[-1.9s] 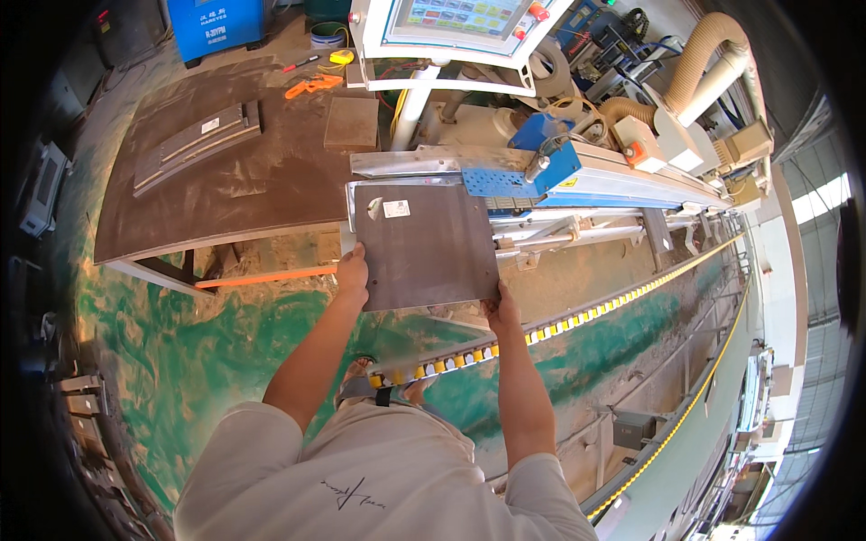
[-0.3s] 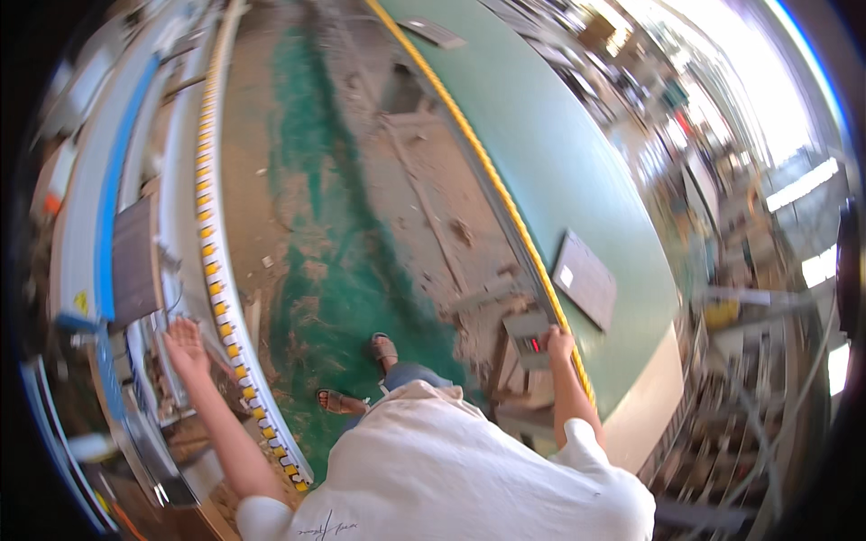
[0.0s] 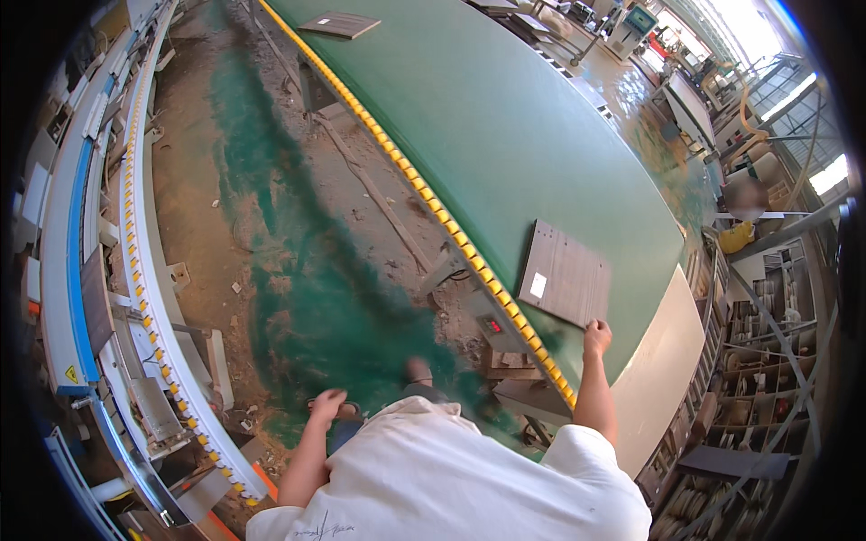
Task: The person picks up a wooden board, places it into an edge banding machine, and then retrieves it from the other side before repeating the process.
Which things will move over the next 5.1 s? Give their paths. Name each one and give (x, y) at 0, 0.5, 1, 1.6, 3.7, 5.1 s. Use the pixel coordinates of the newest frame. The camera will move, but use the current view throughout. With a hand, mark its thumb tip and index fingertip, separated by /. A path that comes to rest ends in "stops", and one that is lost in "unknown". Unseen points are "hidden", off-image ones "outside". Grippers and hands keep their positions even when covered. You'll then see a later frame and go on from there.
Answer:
dark brown labelled board with drilled holes: (566, 273) (583, 325) (576, 273) (167, 472) hidden hidden
dark brown labelled board with drilled holes: (340, 24) (340, 24) (340, 24) (340, 24) (340, 24) (383, 269)
left hand: (347, 392)/(343, 390) (353, 395)/(351, 397) (383, 335)/(383, 335) (192, 465)/(201, 456) (124, 377)/(126, 367) (278, 325)/(284, 311)
right hand: (594, 318)/(592, 321) (624, 341)/(618, 357) (638, 265)/(632, 273) (145, 369)/(131, 336) (521, 319)/(516, 334) (466, 284)/(456, 263)

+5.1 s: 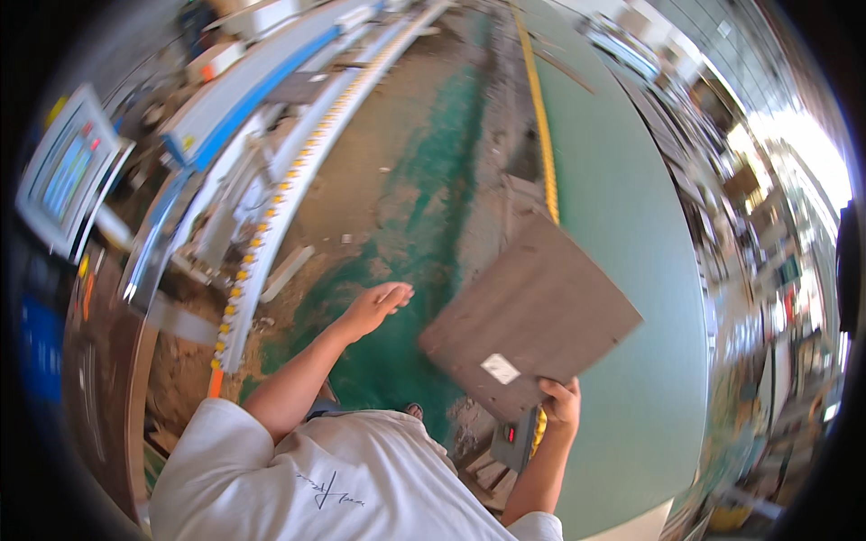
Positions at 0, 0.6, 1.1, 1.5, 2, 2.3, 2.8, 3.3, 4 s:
dark brown labelled board with drilled holes: (530, 318) (163, 284) (156, 238) (186, 168) (213, 129) (228, 129) (197, 114) stops
left hand: (402, 290)/(408, 288) (168, 312)/(180, 309) (168, 286)/(178, 293) (181, 244)/(188, 250) (202, 205)/(208, 212) (215, 186)/(224, 191) (251, 363)/(259, 372) (249, 418)/(254, 421) (291, 412)/(290, 408)
right hand: (544, 383)/(549, 364) (229, 247)/(251, 252) (214, 212)/(233, 223) (234, 178)/(249, 191) (271, 136)/(275, 144) (356, 189)/(358, 197) (413, 322)/(419, 319) (339, 257)/(351, 253) (516, 356)/(512, 361)

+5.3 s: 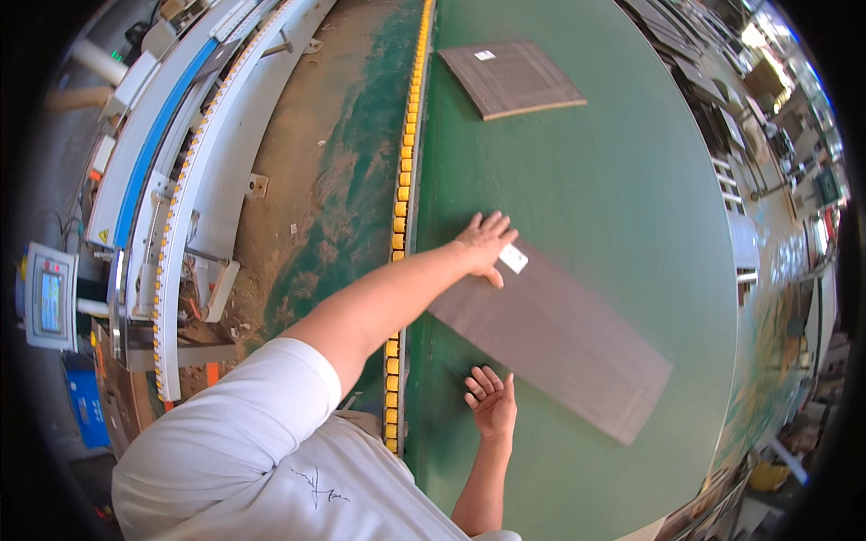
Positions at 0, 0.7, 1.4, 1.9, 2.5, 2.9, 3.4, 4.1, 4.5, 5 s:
long dark brown board: (555, 335) (431, 316) (161, 364) (141, 354) (129, 334) (145, 312) (131, 292) (138, 195) stops
squarish dark brown labelled board: (511, 77) (511, 77) (511, 77) (511, 77) (511, 77) (511, 77) (511, 77) (511, 77) outside outside
left hand: (497, 281)/(510, 233) (408, 430)/(399, 414) (151, 396)/(152, 392) (147, 414)/(154, 408) (155, 413)/(161, 413) (140, 372)/(149, 372) (137, 350)/(145, 345) (149, 320)/(155, 318) (298, 499)/(304, 499) outside
right hand: (514, 375)/(485, 371) (538, 356)/(540, 365) (147, 305)/(159, 291) (146, 269)/(152, 274) (149, 248)/(156, 254) (157, 210)/(162, 216) (195, 320)/(200, 321) outside outside outside

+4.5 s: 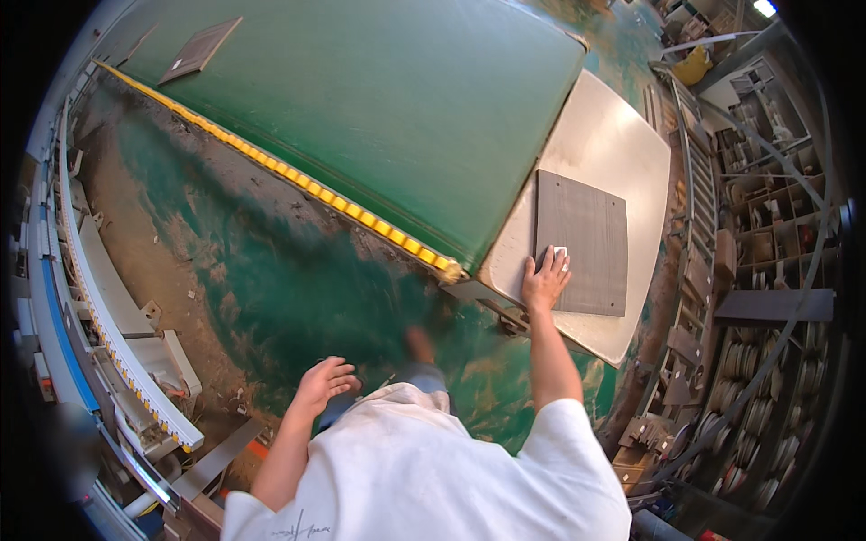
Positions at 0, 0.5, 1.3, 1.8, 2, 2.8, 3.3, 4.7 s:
squarish dark brown labelled board: (582, 243) (571, 343) (206, 344) (183, 434) (178, 438) (144, 402) (125, 379) (59, 314)
squarish dark brown labelled board: (200, 49) (200, 49) (200, 49) hidden hidden hidden hidden (437, 182)
left hand: (329, 357)/(340, 360) (500, 342)/(492, 339) (192, 440)/(207, 427) (207, 502)/(209, 487) (198, 493)/(200, 479) (157, 446)/(167, 437) (136, 417)/(144, 409) (227, 310)/(220, 301)
right hand: (534, 258)/(554, 248) (598, 393)/(581, 404) (208, 333)/(223, 331) (130, 404)/(142, 391) (128, 400)/(139, 389) (101, 356)/(111, 347) (154, 289)/(160, 291) (477, 271)/(478, 255)

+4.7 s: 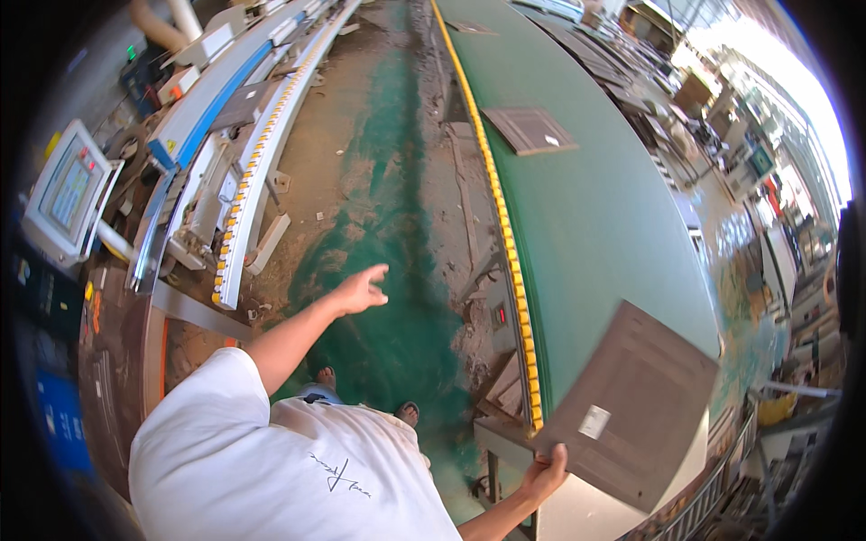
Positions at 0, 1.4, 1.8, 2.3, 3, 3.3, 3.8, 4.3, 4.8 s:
squarish dark brown labelled board: (629, 403) (175, 239) (193, 203) (209, 176) (237, 111) stops
squarish dark brown labelled board: (528, 130) (528, 130) (528, 130) (528, 130) (528, 130) (621, 452) (619, 373) (293, 242) (206, 266)
left hand: (385, 293)/(383, 279) (166, 296)/(177, 295) (174, 253)/(186, 257) (185, 217)/(194, 218) (326, 291)/(331, 292) (366, 337)/(362, 345) (351, 283)/(343, 272) (202, 276)/(217, 283) (165, 320)/(178, 319)
right hand: (561, 448)/(566, 439) (215, 191)/(225, 201) (229, 161)/(238, 169) (336, 173)/(341, 176) (567, 480)/(556, 483) (571, 483)/(570, 477) (567, 448)/(579, 433) (304, 253)/(312, 249) (213, 204)/(222, 212)

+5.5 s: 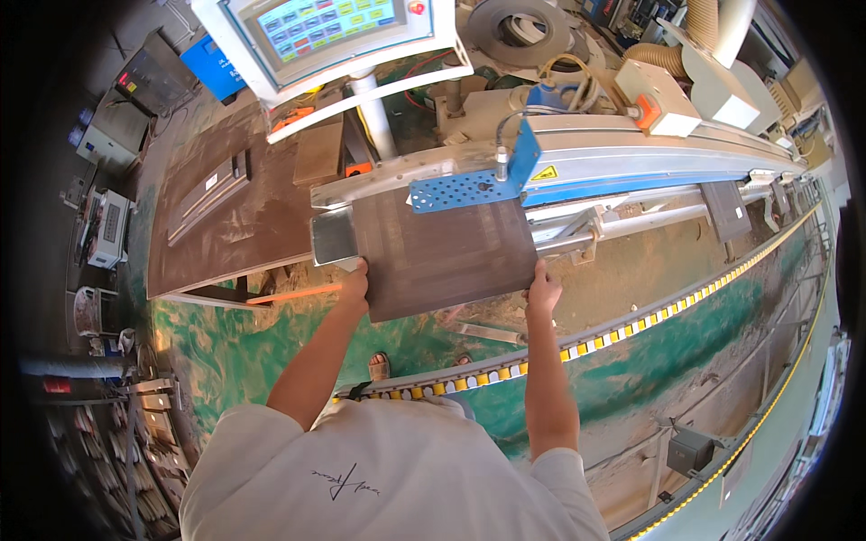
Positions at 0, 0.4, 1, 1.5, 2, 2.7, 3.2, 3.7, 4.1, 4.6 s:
squarish dark brown labelled board: (444, 250) (509, 247) (685, 223) (685, 223) (685, 223) (685, 223) (685, 223) (685, 223) (685, 223) hidden
squarish dark brown labelled board: (735, 473) (735, 473) (735, 473) outside outside (374, 404) (391, 267) (434, 249) (483, 247) (542, 231)
left hand: (364, 258)/(375, 263) (430, 241)/(438, 257) (471, 281)/(478, 294) (365, 508)/(365, 504) (398, 528)/(394, 521) (323, 332)/(323, 343) (318, 274)/(331, 277) (353, 258)/(357, 262) (403, 244)/(406, 249) (475, 221)/(483, 231)
right hand: (542, 260)/(532, 275) (596, 277)/(594, 276) outside outside outside (385, 489)/(393, 486) (489, 300)/(482, 306) (529, 269)/(517, 280) (578, 260)/(566, 268) (498, 497)/(496, 491)

